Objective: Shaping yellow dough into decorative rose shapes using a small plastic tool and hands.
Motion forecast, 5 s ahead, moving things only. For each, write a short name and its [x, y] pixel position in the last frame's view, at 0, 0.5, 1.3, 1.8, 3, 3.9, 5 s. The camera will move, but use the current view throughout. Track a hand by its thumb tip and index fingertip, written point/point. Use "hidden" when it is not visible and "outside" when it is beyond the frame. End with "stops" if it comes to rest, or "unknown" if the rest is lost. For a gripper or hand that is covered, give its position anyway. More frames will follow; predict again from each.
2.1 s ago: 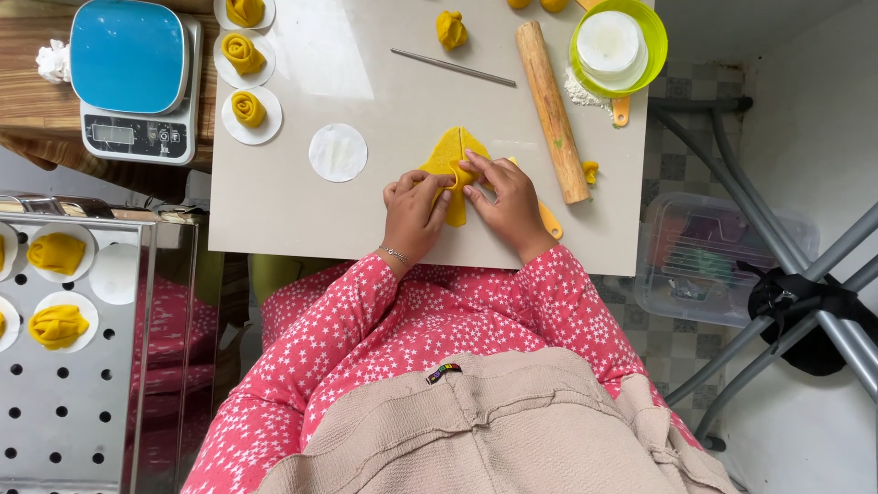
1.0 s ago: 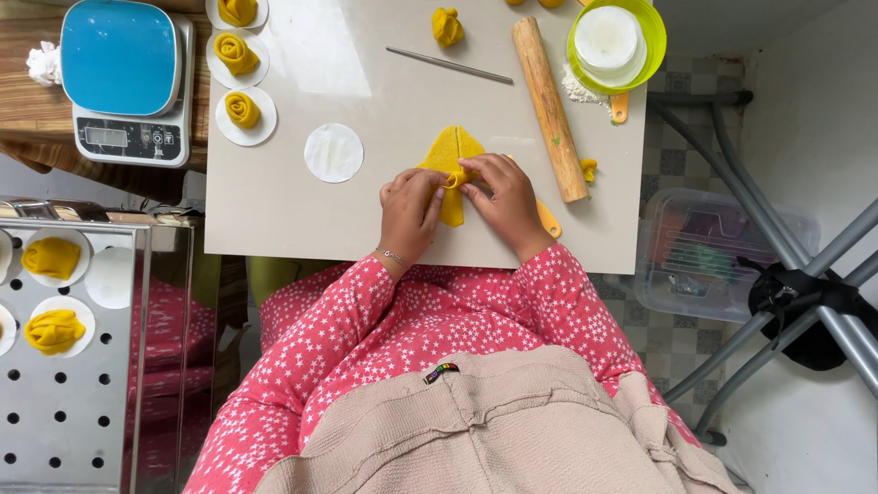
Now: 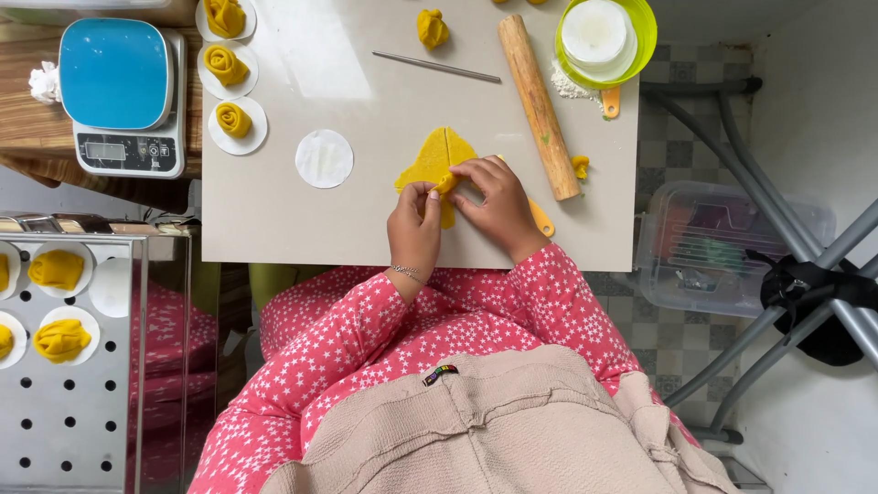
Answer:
left hand: [431, 193]/[431, 186] [433, 190]/[432, 183] [437, 189]/[434, 179] [429, 182]/[432, 174] [436, 190]/[436, 157] [440, 189]/[447, 173] [439, 184]/[440, 165]
right hand: [451, 195]/[450, 170] [455, 191]/[452, 171] [452, 189]/[450, 172] [451, 186]/[451, 173] [452, 186]/[460, 157] [454, 186]/[461, 173] [466, 175]/[466, 164]

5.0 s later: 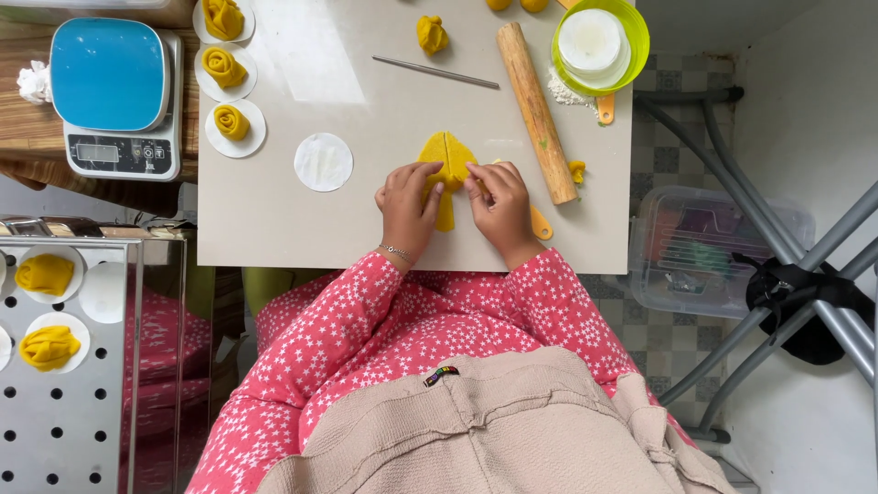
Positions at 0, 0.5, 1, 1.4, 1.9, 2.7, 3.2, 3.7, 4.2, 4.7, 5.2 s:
small orange plastic scraper: [531, 210] [508, 190] [524, 207] [533, 202] [542, 209] stops
left hand: [438, 187]/[440, 168] [444, 189]/[446, 177] [444, 189]/[446, 177] [440, 187]/[444, 175] [441, 186]/[443, 177] [442, 185]/[444, 178] [441, 184]/[443, 175] [438, 183]/[443, 176] [436, 181]/[440, 176] [423, 176]/[428, 156] [419, 179]/[427, 154]
right hand: [466, 178]/[466, 167] [495, 181]/[490, 173] [515, 202]/[516, 195] [511, 200]/[508, 180] [454, 191]/[457, 175] [455, 190]/[464, 181] [455, 189]/[460, 178] [476, 177]/[475, 171] [510, 181]/[497, 171] [501, 181]/[489, 171] [494, 180]/[482, 169]

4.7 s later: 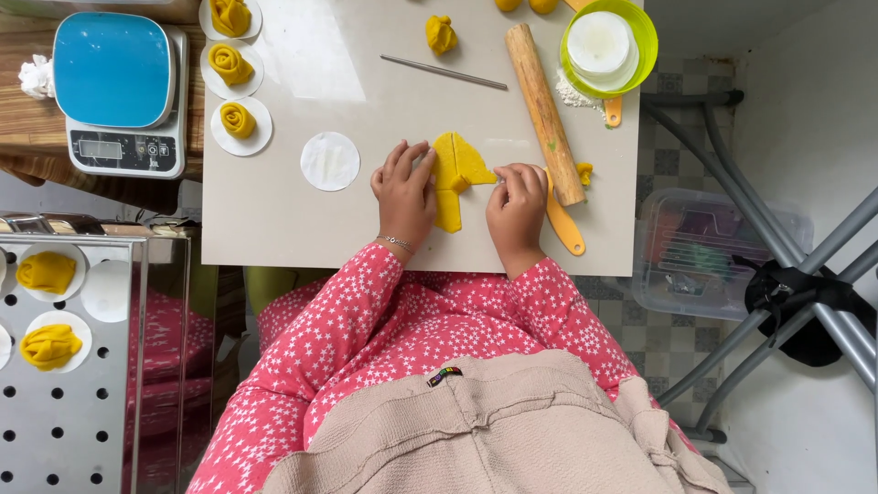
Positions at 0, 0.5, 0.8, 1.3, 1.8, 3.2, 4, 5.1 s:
left hand: [430, 176]/[435, 155] [426, 179]/[434, 153] [415, 203]/[413, 171] [414, 228]/[406, 194] [414, 229]/[406, 194] [436, 216]/[436, 217] [434, 206]/[432, 203] [425, 199]/[429, 206]
right hand: [508, 182]/[496, 172] [502, 180]/[490, 169] [499, 182]/[490, 174] [446, 232]/[448, 218] [443, 232]/[445, 222] [443, 228]/[446, 219] [447, 220]/[451, 210] [472, 213]/[469, 208]

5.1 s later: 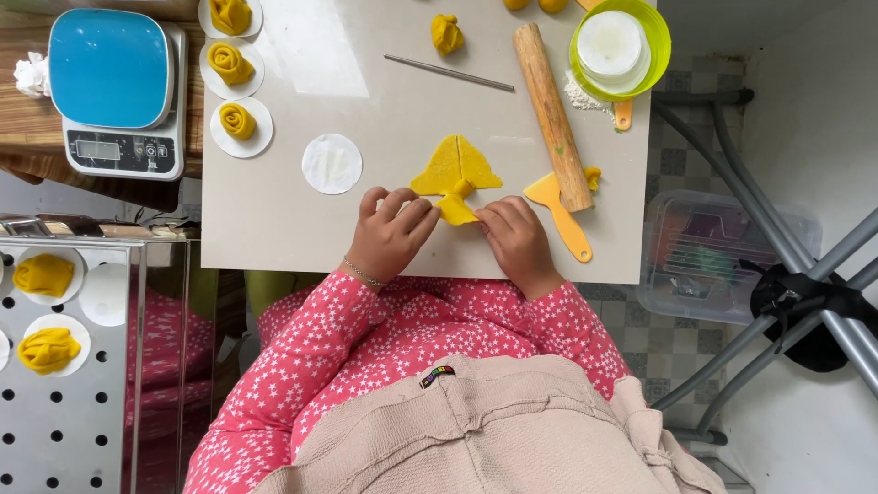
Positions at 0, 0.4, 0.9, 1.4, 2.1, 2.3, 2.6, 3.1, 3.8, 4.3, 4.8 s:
small orange plastic scraper: [560, 215] [560, 215] [560, 215] [560, 215] [560, 215] [560, 215] [560, 215] [560, 215] [553, 222] [501, 171] [457, 184]
left hand: [431, 205]/[434, 212] [438, 209]/[442, 219] [453, 232]/[459, 236] [458, 236]/[463, 240] [417, 231]/[419, 235] [416, 233]/[414, 235] [434, 257]/[439, 221] [433, 254]/[434, 218] [458, 277]/[473, 239] [459, 277]/[468, 233] [449, 267]/[448, 222]
right hand: [478, 220]/[475, 214] [483, 224]/[480, 218] [491, 217]/[487, 209] [492, 216]/[488, 210] [472, 237]/[467, 235] [467, 247]/[467, 242] [469, 248]/[465, 242] [552, 224]/[564, 223] [548, 237]/[569, 226] [515, 178]/[529, 168] [476, 178]/[477, 174]

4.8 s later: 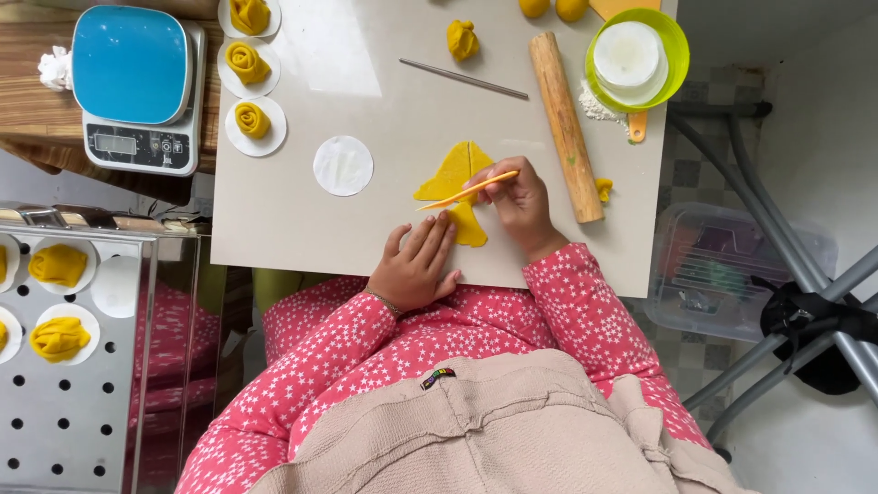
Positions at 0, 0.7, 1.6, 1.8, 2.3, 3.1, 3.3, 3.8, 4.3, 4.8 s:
small orange plastic scraper: [469, 191] [476, 192] [479, 195] [492, 184] [542, 156] [555, 145] [544, 146] [548, 203] [553, 204] [568, 220]
left hand: [458, 273]/[458, 227] [456, 271]/[457, 226] [457, 269]/[457, 225] [456, 269]/[457, 225] [456, 270]/[455, 226] [466, 240]/[450, 194] [460, 240]/[448, 196] [468, 277]/[487, 244] stops
right hand: [489, 185]/[489, 181] [499, 187]/[499, 185] [505, 194]/[502, 191] [525, 183]/[522, 176] [574, 169]/[582, 152] [567, 158]/[579, 148] [552, 171]/[547, 163] [536, 241]/[536, 230] [517, 240]/[535, 208] [539, 236]/[542, 218]

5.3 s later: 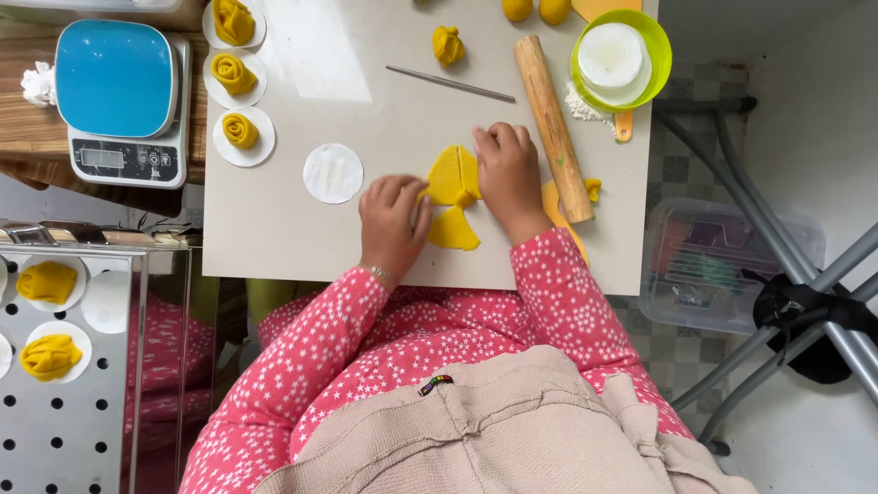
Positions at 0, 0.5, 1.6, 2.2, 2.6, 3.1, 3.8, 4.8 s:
left hand: [423, 199]/[427, 187] [432, 159]/[443, 135] [464, 170]/[462, 167] [471, 170]/[470, 162] [469, 165]/[472, 161] [488, 159]/[488, 156] [492, 157]/[491, 154] [434, 166]/[437, 136]
right hand: [482, 144]/[477, 133] [472, 155]/[463, 146] [474, 170]/[478, 159] [484, 193]/[486, 181] [488, 188]/[489, 188] [496, 199]/[498, 194] [500, 204]/[509, 197] [551, 221]/[551, 209]

